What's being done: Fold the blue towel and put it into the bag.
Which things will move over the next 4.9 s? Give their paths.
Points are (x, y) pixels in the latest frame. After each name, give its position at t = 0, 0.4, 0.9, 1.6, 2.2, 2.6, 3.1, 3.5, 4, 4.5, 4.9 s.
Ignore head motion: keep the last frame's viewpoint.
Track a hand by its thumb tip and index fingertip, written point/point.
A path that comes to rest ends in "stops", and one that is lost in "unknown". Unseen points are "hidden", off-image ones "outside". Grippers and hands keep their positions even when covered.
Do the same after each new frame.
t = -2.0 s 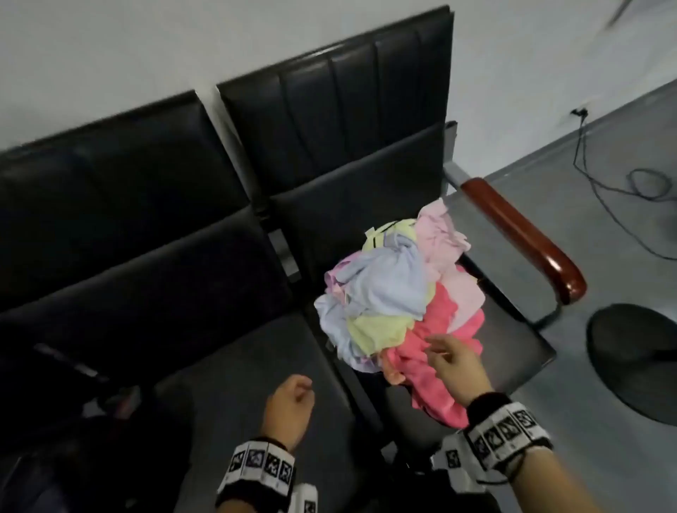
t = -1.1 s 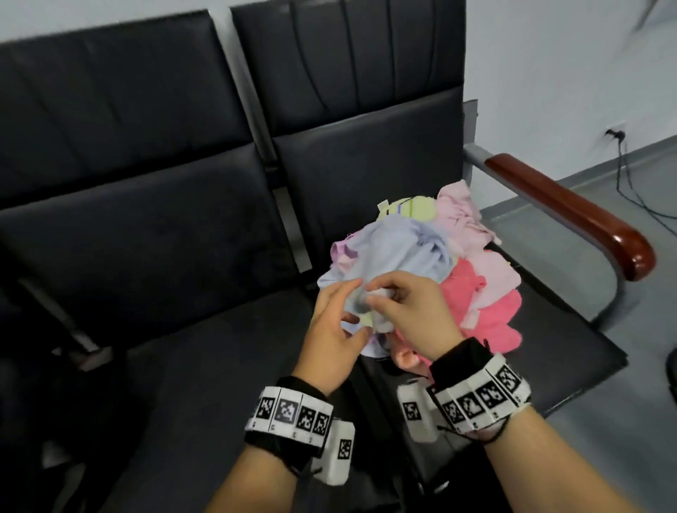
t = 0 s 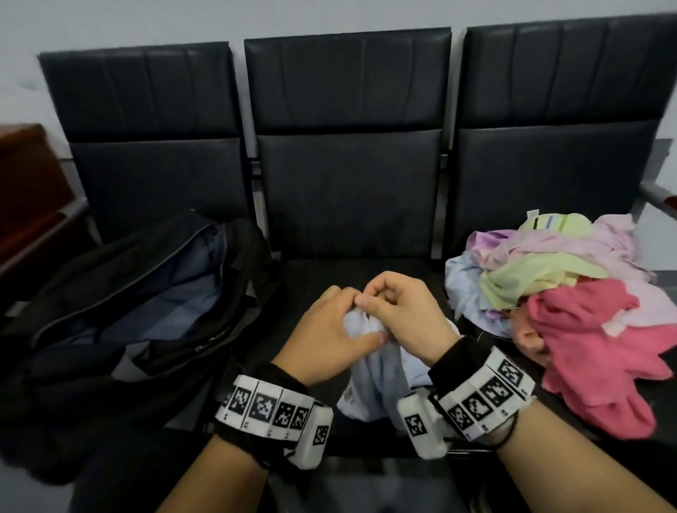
light blue towel: (377, 372) (370, 369) (326, 339) (341, 351) (336, 366) (316, 364) (304, 344) (333, 332) (365, 351) (343, 362) (344, 371)
left hand: (386, 336)/(373, 310) (332, 317)/(344, 322) (207, 273)/(231, 271) (271, 293)/(291, 272) (299, 281)/(307, 286) (291, 269)/(298, 281) (224, 247)/(233, 261) (219, 231)/(222, 261) (270, 301)/(286, 294) (306, 296)/(307, 285) (335, 308)/(342, 298)
right hand: (357, 298)/(364, 304) (339, 317)/(342, 299) (391, 365)/(401, 367) (339, 273)/(337, 283) (361, 355)/(367, 361) (336, 325)/(330, 294) (355, 326)/(362, 332) (442, 271)/(436, 286) (451, 266)/(435, 263) (333, 316)/(338, 318) (326, 317)/(329, 314)

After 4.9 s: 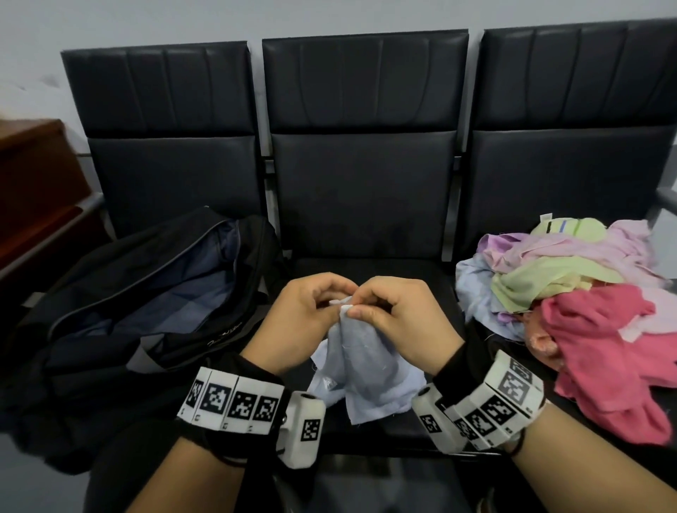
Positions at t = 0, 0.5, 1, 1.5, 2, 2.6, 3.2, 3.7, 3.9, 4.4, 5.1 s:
light blue towel: (362, 366) (363, 364) (330, 336) (334, 315) (349, 289) (366, 315) (359, 301) (371, 364) (373, 357) (371, 360) (380, 361)
left hand: (353, 304)/(361, 294) (348, 302)/(363, 290) (250, 255)/(267, 235) (214, 238)/(236, 226) (199, 218)/(222, 212) (235, 223)/(252, 220) (254, 305)/(266, 306) (271, 343)/(283, 341) (282, 323)/(293, 315) (287, 349)/(293, 338) (316, 346)/(322, 338)
right hand: (345, 312)/(348, 310) (352, 308)/(349, 309) (425, 360)/(429, 350) (451, 271)/(450, 274) (485, 209)/(479, 213) (476, 190)/(476, 194) (470, 302)/(467, 305) (460, 332)/(462, 327) (456, 319)/(455, 313) (447, 345)/(452, 343) (438, 333)/(431, 324)

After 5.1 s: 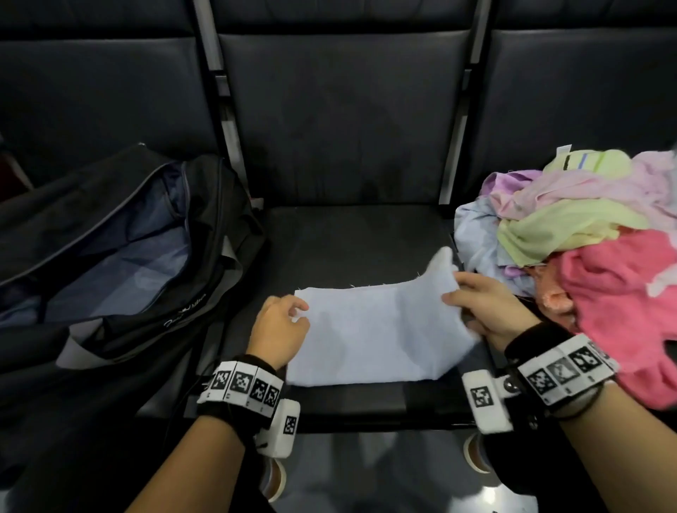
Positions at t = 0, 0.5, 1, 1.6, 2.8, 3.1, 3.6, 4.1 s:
light blue towel: (376, 333) (341, 332) (338, 331) (339, 322) (356, 340) (357, 345) (350, 327) (247, 275)
left hand: (299, 319)/(306, 308) (316, 330)/(307, 309) (288, 344)/(301, 320) (351, 370)/(343, 345) (313, 325)/(311, 321) (313, 334)/(313, 326) (360, 349)/(361, 300) (254, 266)/(252, 232)
right hand: (444, 299)/(435, 289) (355, 329)/(349, 309) (364, 358)/(350, 345) (380, 353)/(363, 345) (389, 327)/(395, 305) (387, 335)/(395, 330) (353, 324)/(349, 304) (231, 225)/(225, 175)

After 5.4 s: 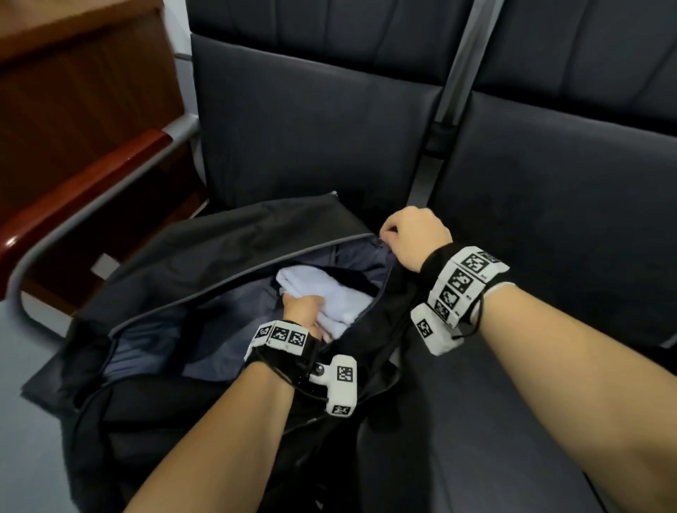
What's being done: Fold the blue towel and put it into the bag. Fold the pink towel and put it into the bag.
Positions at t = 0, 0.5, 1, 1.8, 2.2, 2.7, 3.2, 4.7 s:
light blue towel: (326, 297) hidden hidden hidden hidden hidden (385, 390) (385, 390)
bright pink towel: outside outside outside outside outside outside (615, 494) (481, 486)
right hand: (388, 231)/(380, 235) (399, 203)/(389, 205) (405, 242)/(406, 218) outside outside outside outside outside

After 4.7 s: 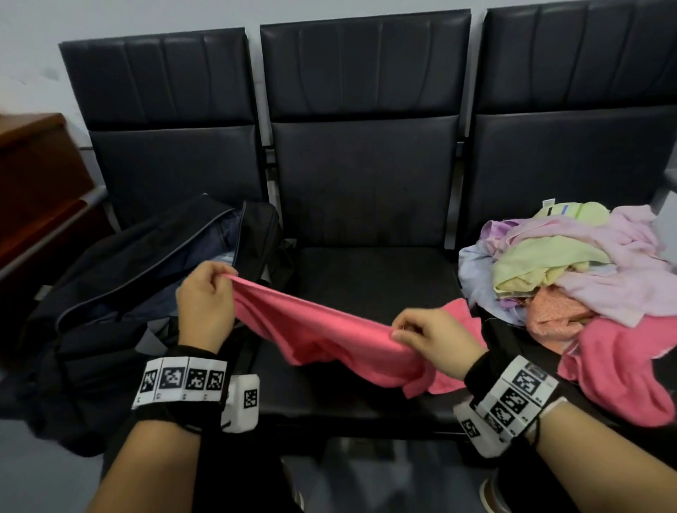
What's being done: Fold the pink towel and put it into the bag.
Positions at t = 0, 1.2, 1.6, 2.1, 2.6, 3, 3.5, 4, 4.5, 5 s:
bright pink towel: (344, 341) (378, 342) (370, 318) (385, 319) (388, 361) (383, 360) (370, 360) (328, 324) (330, 304) (342, 295)
left hand: (217, 280)/(235, 274) (348, 301)/(347, 305) (273, 263)/(274, 268) (354, 247)/(359, 243) (369, 301)/(364, 285) (372, 309)/(385, 295) (349, 294)/(362, 284) (247, 247)/(256, 234) (211, 240)/(218, 225) (202, 240)/(211, 227)
right hand: (391, 336)/(396, 340) (421, 340)/(420, 342) (454, 308)/(445, 307) (420, 296)/(393, 277) (379, 312)/(378, 317) (368, 306)/(377, 304) (374, 331)/(380, 327) (420, 353)/(428, 346) (451, 267)/(449, 267) (477, 231)/(472, 228)

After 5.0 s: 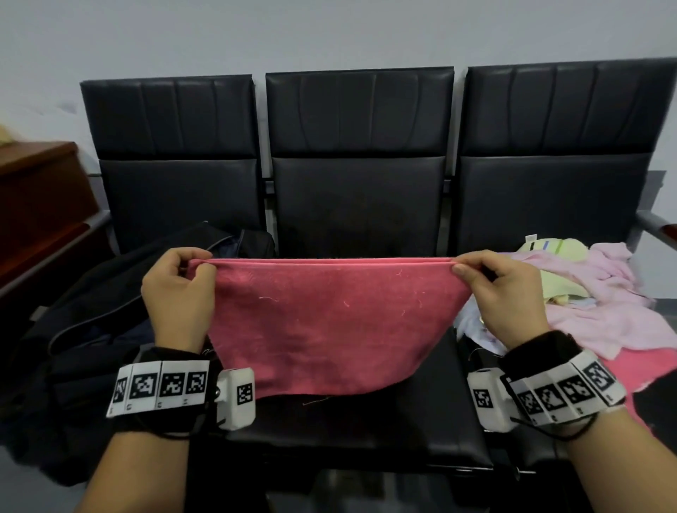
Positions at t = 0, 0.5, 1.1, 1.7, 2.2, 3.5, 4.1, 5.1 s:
bright pink towel: (330, 323) (340, 326) (350, 252) (361, 387) (368, 379) (354, 382) (344, 383) (335, 383)
left hand: (201, 267)/(211, 256) (202, 268)/(214, 260) (225, 231)/(235, 220) (259, 378)/(266, 379) (277, 338)/(284, 331) (320, 360)/(325, 362) (317, 390)/(323, 365) (285, 381)/(298, 361)
right hand: (456, 266)/(451, 263) (480, 248)/(479, 252) (475, 217)/(471, 217) (454, 355)/(456, 360) (457, 338)/(458, 328) (384, 351)/(381, 339) (372, 380)/(365, 367) (363, 433)/(350, 413)

